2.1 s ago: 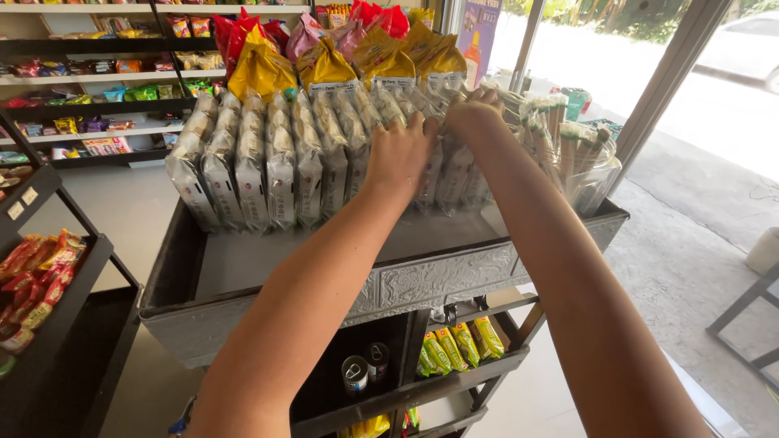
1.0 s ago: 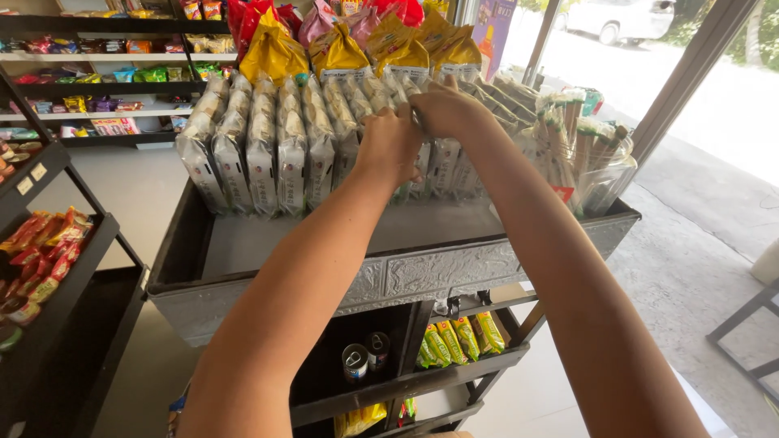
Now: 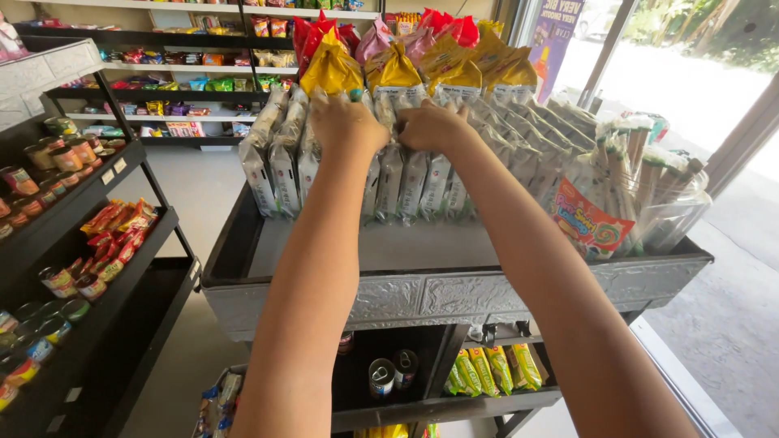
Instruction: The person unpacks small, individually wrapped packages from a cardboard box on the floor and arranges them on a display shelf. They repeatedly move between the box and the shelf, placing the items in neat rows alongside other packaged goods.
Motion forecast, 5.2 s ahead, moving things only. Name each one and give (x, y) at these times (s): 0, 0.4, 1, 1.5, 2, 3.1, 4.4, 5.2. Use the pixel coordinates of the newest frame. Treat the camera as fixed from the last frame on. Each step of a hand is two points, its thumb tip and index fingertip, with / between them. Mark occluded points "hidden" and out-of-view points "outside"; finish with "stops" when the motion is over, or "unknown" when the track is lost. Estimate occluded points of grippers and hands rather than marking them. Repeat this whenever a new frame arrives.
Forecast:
left hand: (373, 129)/(353, 117) (377, 126)/(353, 118) (381, 128)/(345, 111) (326, 92)/(306, 75) (308, 126)/(279, 123) outside outside outside
right hand: (401, 136)/(399, 122) (408, 132)/(399, 119) (395, 127)/(392, 113) (386, 129)/(380, 110) (388, 132)/(383, 127) outside outside outside

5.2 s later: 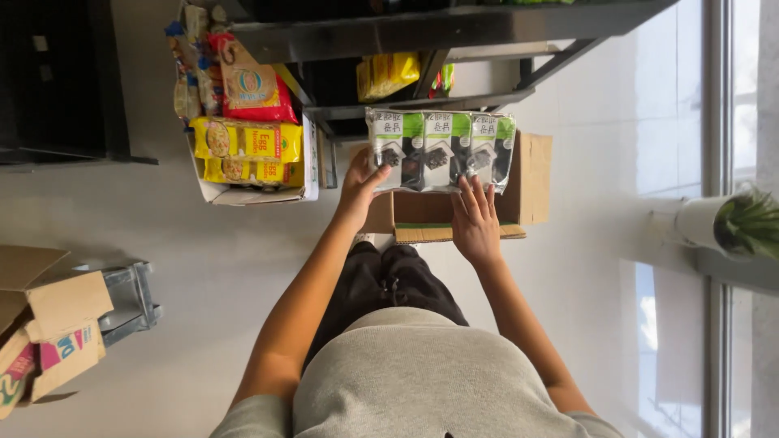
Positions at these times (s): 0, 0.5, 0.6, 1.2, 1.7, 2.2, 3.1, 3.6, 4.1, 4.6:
white and green seaweed snack three-pack: (439, 151) (288, 151) (239, 129) outside hidden hidden hidden hidden hidden hidden
left hand: (389, 171)/(382, 150) (192, 137)/(209, 122) (116, 107)/(161, 93) outside unknown
right hand: (456, 211)/(453, 194) (369, 172)/(376, 151) (326, 160)/(310, 124) outside unknown

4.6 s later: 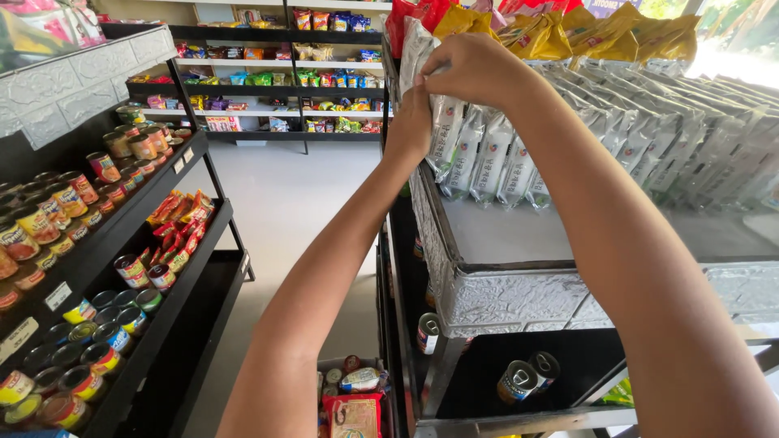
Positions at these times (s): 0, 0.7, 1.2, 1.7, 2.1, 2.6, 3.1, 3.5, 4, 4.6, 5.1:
white and green seaweed snack three-pack: (432, 100) (441, 63) (613, 113) (591, 146) (564, 165) (666, 45) (614, 65) (626, 64) (626, 64) hidden hidden
left hand: (417, 87)/(418, 88) (406, 71)/(398, 56) (502, 144)/(460, 88) (505, 173)/(461, 150) (467, 183)/(453, 172) (479, 107)/(483, 79) (542, 205)/(530, 177) (546, 208)/(531, 183) (507, 172)/(505, 162) outside outside
right hand: (429, 85)/(427, 75) (467, 66)/(456, 31) (712, 154)/(708, 134) (709, 141)/(707, 117) (621, 169)/(660, 125) (770, 134)/outside (636, 114)/(648, 53) (634, 121)/(649, 64) (711, 248)/(702, 238) outside outside

